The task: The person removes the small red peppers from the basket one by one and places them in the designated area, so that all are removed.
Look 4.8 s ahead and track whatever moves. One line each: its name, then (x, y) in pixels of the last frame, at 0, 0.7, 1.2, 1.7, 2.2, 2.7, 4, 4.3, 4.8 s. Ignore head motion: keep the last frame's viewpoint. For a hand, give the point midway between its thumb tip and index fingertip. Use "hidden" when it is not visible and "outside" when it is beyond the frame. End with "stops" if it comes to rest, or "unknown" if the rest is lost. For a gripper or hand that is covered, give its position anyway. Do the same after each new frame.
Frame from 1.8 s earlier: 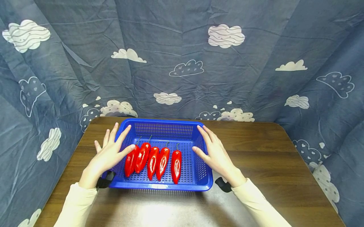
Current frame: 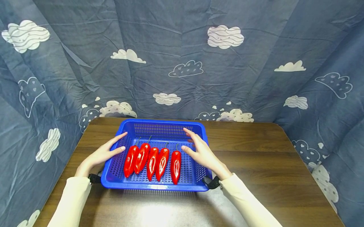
small red pepper: (176, 166) (176, 166) (176, 166) (176, 166) (176, 166) (176, 166) (176, 165) (175, 162) (175, 158)
right hand: (188, 138) (185, 139) (184, 142) (182, 144) (182, 147) (180, 151) (180, 155) (179, 152) (180, 148)

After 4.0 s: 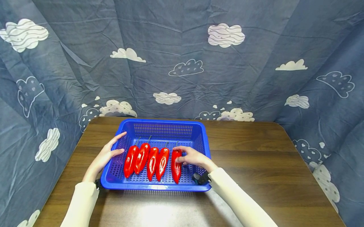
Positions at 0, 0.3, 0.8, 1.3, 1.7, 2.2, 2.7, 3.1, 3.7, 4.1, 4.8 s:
small red pepper: (176, 165) (175, 162) (175, 158) (177, 156) (181, 154) (184, 152) (188, 150) (194, 147) (202, 146) (207, 146) (217, 147)
right hand: (180, 155) (180, 151) (180, 147) (181, 145) (184, 143) (187, 141) (192, 138) (199, 136) (207, 134) (212, 135) (221, 135)

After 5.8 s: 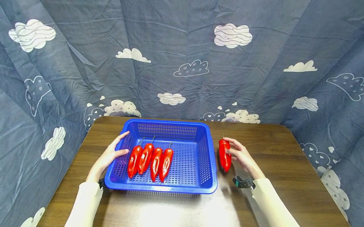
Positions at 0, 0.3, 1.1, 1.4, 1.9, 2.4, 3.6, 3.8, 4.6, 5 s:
right hand: (229, 144) (229, 146) (228, 148) (228, 148) (230, 149) (233, 145) (220, 135) (216, 134) (202, 135) (194, 135)

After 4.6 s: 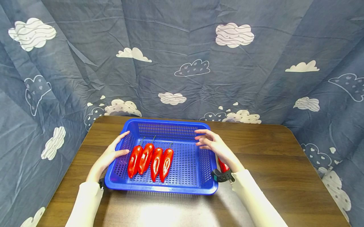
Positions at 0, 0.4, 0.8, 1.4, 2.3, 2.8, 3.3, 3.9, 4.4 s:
right hand: (202, 135) (195, 136) (189, 136) (183, 139) (177, 149) (172, 153) (171, 155) (172, 155) (172, 151)

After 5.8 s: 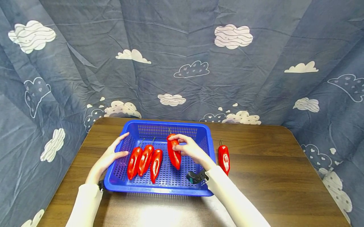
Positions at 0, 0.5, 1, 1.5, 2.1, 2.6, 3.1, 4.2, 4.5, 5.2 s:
small red pepper: (174, 152) (178, 151) (186, 149) (190, 149) (195, 149) (201, 148) (209, 147) (224, 150) (228, 151) (234, 154)
right hand: (177, 144) (182, 142) (189, 140) (194, 140) (199, 140) (205, 140) (213, 138) (228, 142) (231, 143) (237, 144)

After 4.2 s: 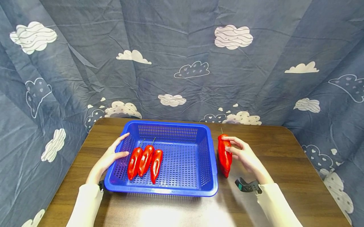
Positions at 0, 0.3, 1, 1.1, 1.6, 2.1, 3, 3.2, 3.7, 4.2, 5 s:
small red pepper: (225, 151) (228, 152) (234, 154) (235, 154) (237, 156) (236, 158) (236, 161) stops
right hand: (228, 143) (231, 143) (237, 145) (237, 145) (239, 147) (240, 149) (239, 152) (239, 153) (237, 153) (240, 152) (240, 146)

